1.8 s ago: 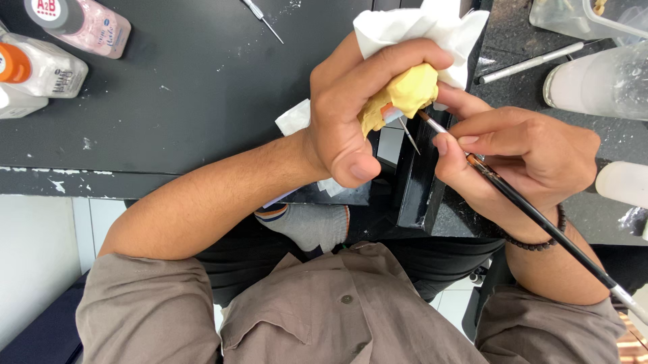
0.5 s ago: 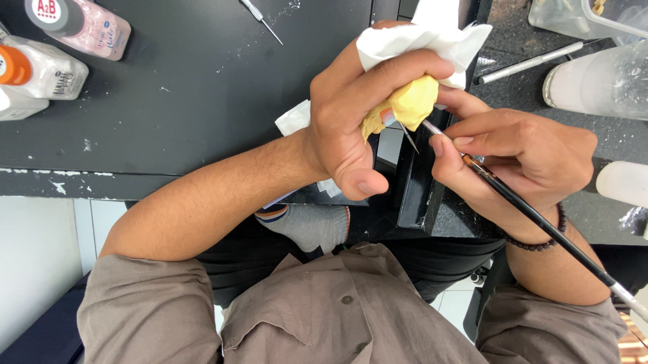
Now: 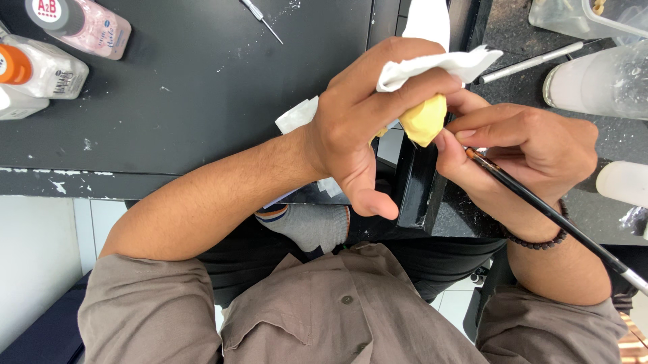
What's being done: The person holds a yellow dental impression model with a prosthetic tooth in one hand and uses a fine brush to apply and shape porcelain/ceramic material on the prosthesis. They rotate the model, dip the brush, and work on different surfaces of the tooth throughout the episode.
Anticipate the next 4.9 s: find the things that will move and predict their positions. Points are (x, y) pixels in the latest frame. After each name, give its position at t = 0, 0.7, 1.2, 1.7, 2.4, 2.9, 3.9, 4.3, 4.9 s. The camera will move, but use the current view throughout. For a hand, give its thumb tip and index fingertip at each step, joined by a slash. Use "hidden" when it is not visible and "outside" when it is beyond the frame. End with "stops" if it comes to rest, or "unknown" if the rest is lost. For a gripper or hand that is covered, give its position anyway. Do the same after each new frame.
yellow dental model: (421, 119) (422, 121) (422, 121) (421, 120) (419, 120) (417, 115) (415, 110) (415, 107) (406, 78)
fine black-handled brush: (547, 212) (547, 210) (548, 211) (546, 212) (545, 212) (542, 217) (536, 214) (530, 212) (555, 193)
crumpled white tissue: (437, 65) (439, 65) (439, 66) (438, 65) (438, 65) (436, 57) (434, 50) (433, 48) (450, 25)
left hand: (388, 216)/(442, 76) (387, 217)/(442, 80) (385, 218)/(444, 81) (382, 215)/(441, 81) (379, 214)/(441, 81) (380, 206)/(442, 76) (376, 202)/(439, 70) (374, 196)/(440, 69) (335, 64)/(436, 44)
right hand: (437, 133)/(471, 136) (435, 129)/(467, 130) (435, 132)/(469, 131) (436, 133)/(468, 132) (436, 133)/(471, 133) (433, 133)/(464, 131) (434, 132)/(464, 136) (428, 130)/(458, 134) (480, 120)/(514, 115)

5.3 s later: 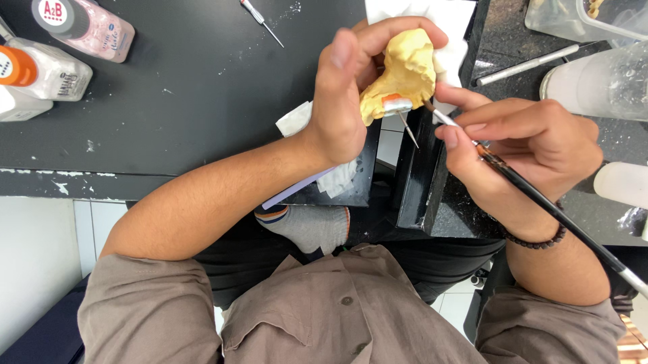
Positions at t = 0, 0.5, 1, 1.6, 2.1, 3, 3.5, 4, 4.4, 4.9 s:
yellow dental model: (403, 78) (404, 91) (402, 88) (402, 70) (404, 94) (404, 94) (403, 97) stops
fine black-handled brush: (540, 199) (535, 210) (537, 208) (547, 175) (537, 190) (536, 205) (531, 214) stops
crumpled white tissue: (440, 22) (424, 29) (425, 24) (451, 47) (428, 33) (426, 33) (425, 34) (425, 42) stops
left hand: (334, 41)/(436, 46) (365, 142)/(431, 50) (351, 117)/(431, 50) outside/(435, 40) (364, 157)/(433, 59) (355, 151)/(433, 59) (360, 159)/(431, 59) (361, 178)/(432, 65) (363, 170)/(430, 62) (360, 179)/(432, 66)
right hand: (448, 124)/(478, 125) (429, 125)/(463, 131) (443, 130)/(474, 135) (468, 114)/(497, 120) (445, 126)/(475, 138) (440, 136)/(469, 141) (434, 136)/(462, 140) stops

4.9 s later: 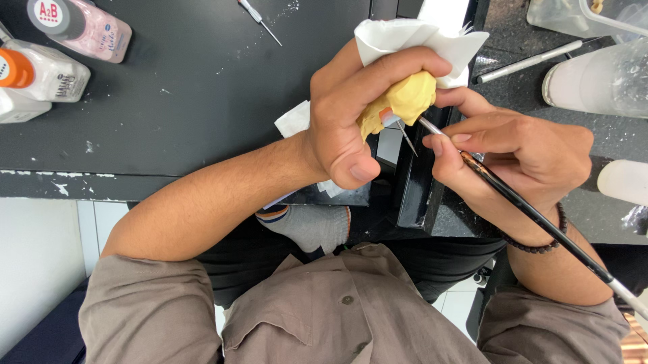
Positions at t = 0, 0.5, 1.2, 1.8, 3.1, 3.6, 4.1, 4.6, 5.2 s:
yellow dental model: (404, 100) (407, 107) (402, 100) (399, 96) (401, 93) (409, 107) (406, 104) (403, 97) (399, 84)
fine black-handled brush: (535, 216) (535, 219) (529, 218) (531, 220) (523, 212) (527, 215) (523, 219) (522, 215) (519, 214)
crumpled white tissue: (424, 38) (427, 48) (424, 37) (420, 31) (421, 31) (427, 49) (425, 43) (423, 35) (428, 20)
left hand: (359, 179)/(432, 64) (367, 190)/(432, 69) (356, 174)/(430, 65) (345, 163)/(429, 60) (358, 161)/(429, 56) (371, 188)/(433, 70) (368, 186)/(432, 66) (362, 175)/(431, 58) (331, 113)/(426, 48)
right hand: (432, 137)/(462, 138) (428, 139)/(461, 140) (431, 136)/(463, 138) (437, 139)/(470, 145) (430, 130)/(455, 131) (429, 136)/(455, 134) (428, 136)/(455, 135) (431, 137)/(457, 136) (444, 143)/(471, 144)

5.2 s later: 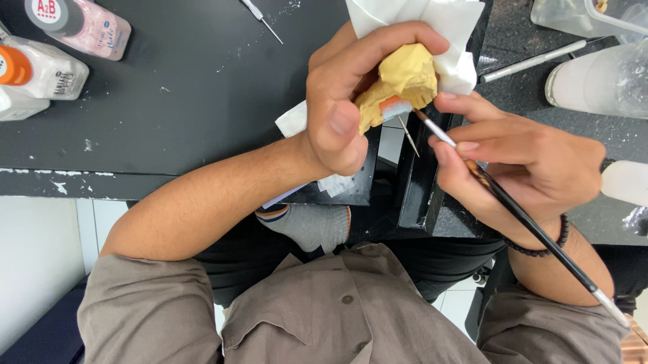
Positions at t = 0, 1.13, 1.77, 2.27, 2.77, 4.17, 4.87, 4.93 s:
yellow dental model: (401, 83) (384, 37) (389, 27) (384, 16) (380, 4) (402, 261) (393, 251) (395, 246)
fine black-handled brush: (520, 215) outside outside (374, 205) (422, 213) (463, 250) (460, 249) (462, 242)
crumpled white tissue: (430, 18) (437, 43) (445, 39) (449, 31) (454, 23) (400, 220) (344, 208) (332, 205)
left hand: (331, 112)/(428, 46) outside outside unknown
right hand: (446, 143)/(473, 144) outside outside (376, 214)/(378, 207) (423, 223)/(415, 195) (415, 255)/(454, 242) (415, 257)/(449, 242) (419, 252)/(450, 238)

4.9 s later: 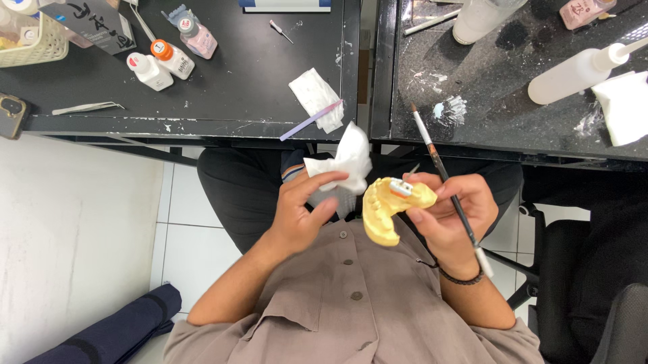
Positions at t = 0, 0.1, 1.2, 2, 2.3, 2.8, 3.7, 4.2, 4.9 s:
yellow dental model: (393, 203) (395, 199) (380, 198) (378, 194) (380, 194) (384, 211) (338, 187) (338, 190) (344, 197)
fine black-handled brush: (451, 192) (451, 187) (447, 189) (442, 189) (444, 187) (439, 189) (411, 206) (432, 212) (437, 248)
crumpled white tissue: (345, 162) (343, 180) hidden hidden hidden hidden hidden hidden hidden
left hand: (346, 207)/(346, 175) (344, 196)/(345, 179) (369, 210)/(368, 167) (352, 237)/(356, 198) (323, 234)/(337, 201) (349, 236)/(358, 180) (305, 180)/(331, 162) (325, 179)/(343, 166) (346, 201)/(351, 171)
right hand: (413, 206)/(440, 189) (416, 202)/(442, 186) (403, 207)/(434, 190) (394, 207)/(431, 194) (395, 205)/(431, 193) (401, 215)/(427, 196) (392, 222)/(402, 209) (434, 211)/(420, 198) (384, 225)/(395, 220)

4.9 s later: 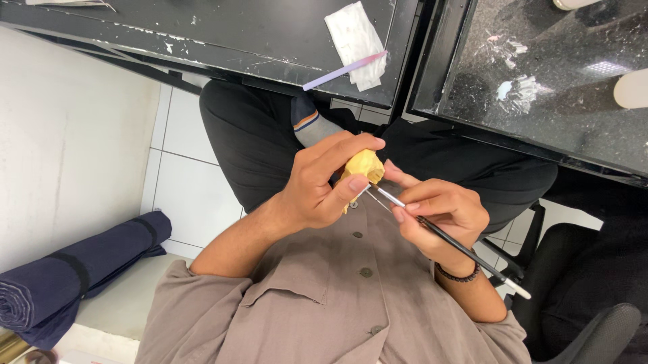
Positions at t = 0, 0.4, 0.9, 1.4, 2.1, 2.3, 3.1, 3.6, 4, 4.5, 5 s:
fine black-handled brush: (450, 241) (446, 247) (446, 250) (447, 254) (451, 261) (464, 255) (479, 254) (476, 255) (474, 259) (471, 263) (467, 266)
left hand: (365, 175)/(377, 142) (365, 179)/(377, 144) (363, 177)/(376, 144) (350, 160)/(378, 148) (358, 167)/(380, 146) (374, 185)/(382, 149) (367, 173)/(383, 148) (369, 178)/(382, 148) (364, 176)/(381, 148) (360, 174)/(379, 149) (356, 169)/(380, 149)
right hand: (398, 205)/(412, 203) (394, 208)/(408, 210) (395, 210)/(409, 212) (403, 214)/(416, 215) (408, 222)/(422, 222) (417, 217)/(428, 220) (415, 212)/(432, 220) (410, 213)/(426, 222) (413, 217)/(429, 225) (409, 219)/(426, 225) (408, 223)/(422, 228)

